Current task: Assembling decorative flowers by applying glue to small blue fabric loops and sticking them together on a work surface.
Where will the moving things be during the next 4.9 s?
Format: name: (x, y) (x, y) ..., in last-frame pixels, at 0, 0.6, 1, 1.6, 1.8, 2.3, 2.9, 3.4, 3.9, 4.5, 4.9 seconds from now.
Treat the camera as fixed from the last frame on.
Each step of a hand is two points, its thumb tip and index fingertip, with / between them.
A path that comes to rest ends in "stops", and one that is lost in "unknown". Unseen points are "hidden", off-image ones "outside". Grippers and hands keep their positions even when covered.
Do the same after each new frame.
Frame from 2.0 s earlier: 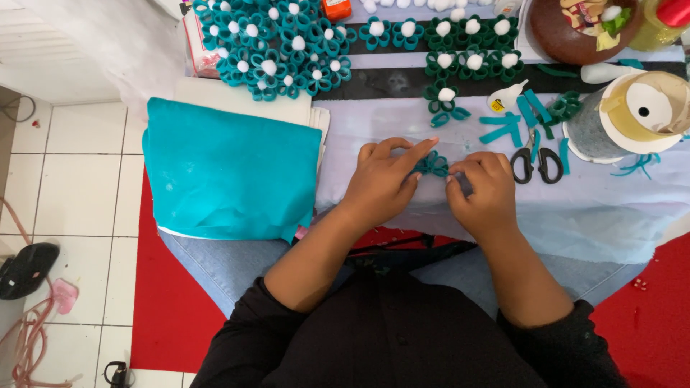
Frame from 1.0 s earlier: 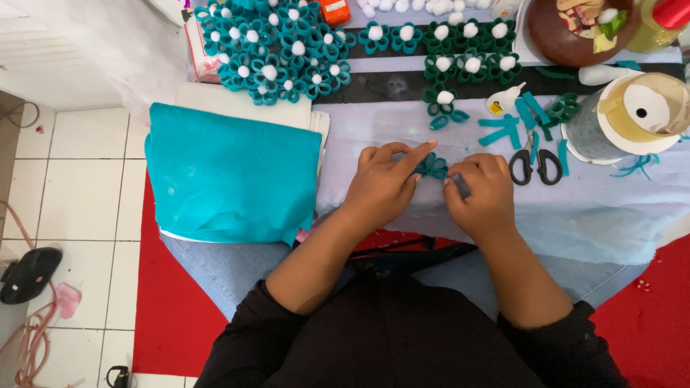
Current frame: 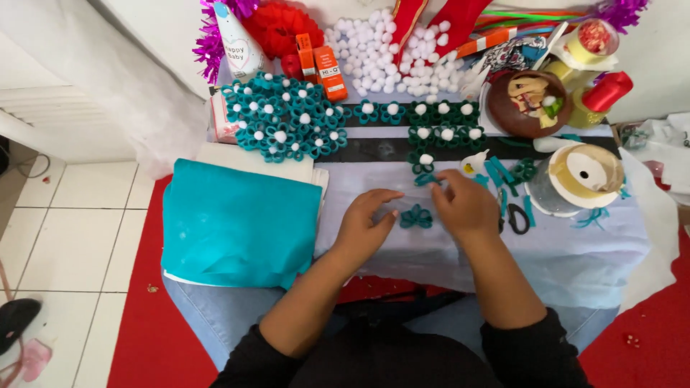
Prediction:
small teal fabric loop: (437, 180) (418, 187) (410, 181) (400, 175) (398, 174) (398, 175) (410, 182) (405, 189) (405, 186) stops
small white glue bottle: (473, 165) (473, 165) (468, 172) (437, 187) (434, 188) (433, 188) (465, 175) (453, 179) (437, 182) stops
left hand: (394, 212)/(402, 194) (409, 192)/(411, 182) (406, 187)/(406, 179) (398, 179)/(397, 174) (395, 178)/(395, 172) (394, 179)/(395, 172) (405, 187)/(407, 179) (397, 186)/(397, 184) stops
right hand: (431, 188)/(438, 179) (469, 170)/(502, 146) (458, 175)/(467, 167) (428, 189)/(438, 183) (423, 191)/(434, 184) (421, 191)/(432, 184) (466, 171)/(466, 169) (451, 176)/(456, 171) (430, 182)/(436, 179) (430, 181)/(436, 179) (424, 182)/(431, 180)

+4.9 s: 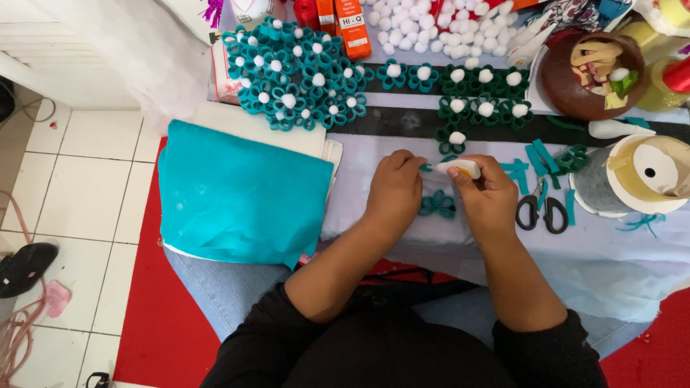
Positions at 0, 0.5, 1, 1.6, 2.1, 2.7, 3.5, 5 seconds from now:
small teal fabric loop: (426, 167) (425, 169) (425, 169) (428, 171) (426, 183) (425, 185) (424, 172) (442, 222)
small white glue bottle: (461, 168) (463, 171) (470, 170) (508, 150) (475, 175) (468, 184) (493, 149) (494, 160)
left hand: (416, 166)/(421, 159) (415, 167)/(420, 161) (414, 168)/(421, 161) (416, 170)/(422, 163) (415, 184)/(425, 169) (417, 186)/(428, 167) (415, 178)/(419, 167) (439, 235)/(438, 228)
right hand: (451, 166)/(459, 163) (455, 167)/(464, 164) (462, 168)/(471, 163) (497, 154)/(508, 146) (475, 175)/(480, 164) (468, 178)/(469, 172) (489, 159)/(500, 155) (530, 223)/(559, 202)

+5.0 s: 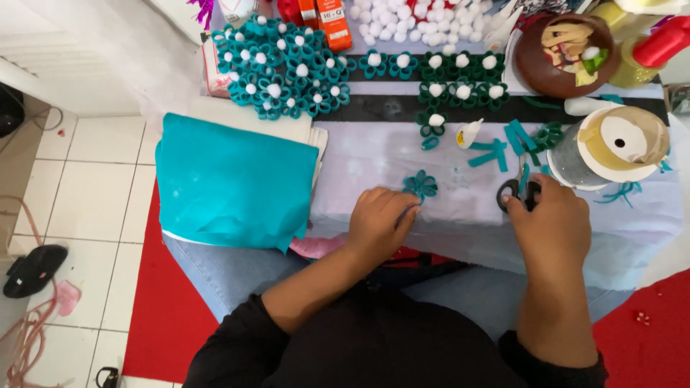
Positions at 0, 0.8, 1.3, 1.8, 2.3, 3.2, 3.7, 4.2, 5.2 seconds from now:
black-handled scissors: (521, 186) (554, 200) (499, 219) (521, 191) (518, 170) (522, 175) stops
left hand: (417, 208)/(417, 202) (417, 208)/(414, 203) (413, 205)/(412, 201) (414, 203)/(416, 198) (402, 204)/(410, 198) (413, 183)/(424, 162) (418, 196)/(427, 170) (412, 190)/(423, 166) (404, 197)/(428, 170)
right hand: (509, 196)/(537, 176) (528, 214)/(575, 166) (490, 236)/(497, 215) (511, 201)/(524, 183) (516, 176)/(531, 162) (417, 205)/(435, 205) (428, 200)/(439, 203) (430, 197)/(437, 203) (436, 206)/(439, 205)

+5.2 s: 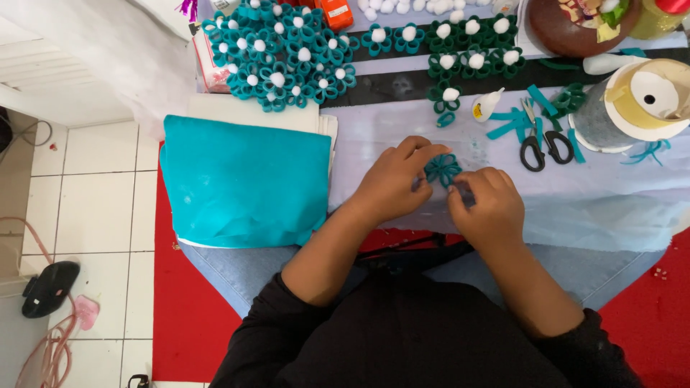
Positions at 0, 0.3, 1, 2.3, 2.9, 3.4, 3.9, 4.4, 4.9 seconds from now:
right hand: (455, 183)/(459, 182) (466, 176)/(470, 170) (463, 176)/(461, 168) (456, 190)/(459, 159) (453, 190)/(460, 162) (454, 196)/(463, 158) (463, 181)/(464, 170) (463, 173)/(460, 167) (454, 186)/(463, 178)

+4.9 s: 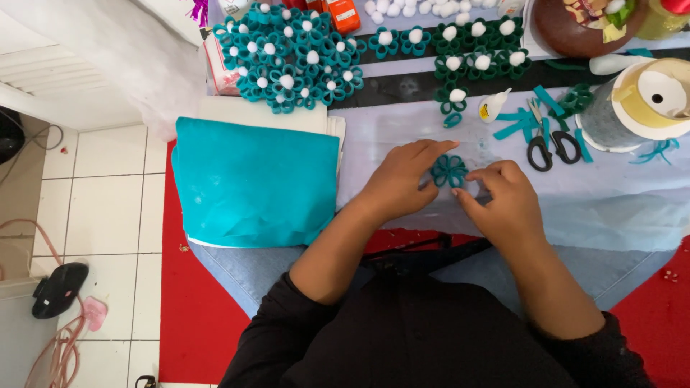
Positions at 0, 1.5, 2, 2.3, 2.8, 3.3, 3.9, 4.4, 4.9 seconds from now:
left hand: (436, 178)/(458, 139) (436, 178)/(456, 139) (435, 180)/(456, 140) (436, 180)/(456, 141) (438, 181)/(456, 139) (439, 180)/(456, 142) (438, 177)/(454, 141) (430, 173)/(448, 140) (427, 147)/(440, 131)
right hand: (462, 185)/(471, 178) (464, 182)/(477, 174) (463, 183)/(473, 171) (465, 181)/(469, 169) (465, 186)/(473, 172) (464, 183)/(472, 172) (472, 188)/(477, 167) (539, 84)/(557, 119) (575, 119)/(564, 127)

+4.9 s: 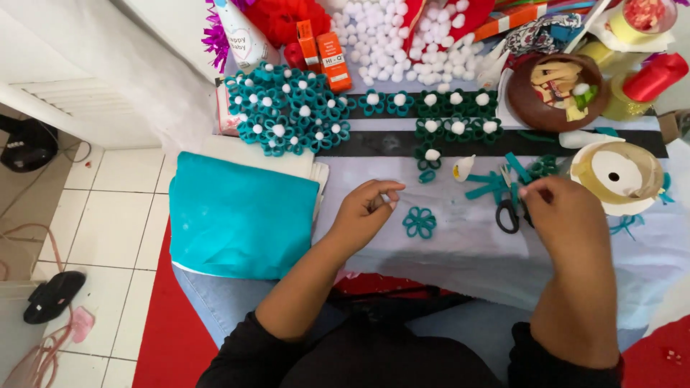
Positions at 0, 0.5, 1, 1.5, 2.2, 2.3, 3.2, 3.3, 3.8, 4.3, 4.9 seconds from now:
small white glue bottle: (463, 168) (463, 168) (463, 168) (463, 168) (472, 174) (466, 178) (480, 174) (494, 172) (530, 177) (516, 176) (515, 176)
black-handled scissors: (514, 205) (517, 201) (510, 190) (508, 196) (504, 206) stops
left hand: (392, 202)/(404, 188) (398, 180)/(408, 171) (398, 58)/(400, 47) (395, 63)/(396, 59) (398, 178)/(401, 159) (398, 183)/(403, 165) (392, 174)/(395, 166) (389, 172)/(393, 163) (393, 174)/(394, 166) stops
right hand: (528, 190)/(522, 196) (512, 213)/(531, 197) (502, 202)/(518, 181) (457, 180)/(478, 158) (472, 181)/(480, 172) (464, 183)/(475, 173) (473, 183)/(490, 167) (476, 182)/(496, 160) (501, 181)/(519, 184) (505, 180)/(516, 180) (504, 177)/(514, 178)

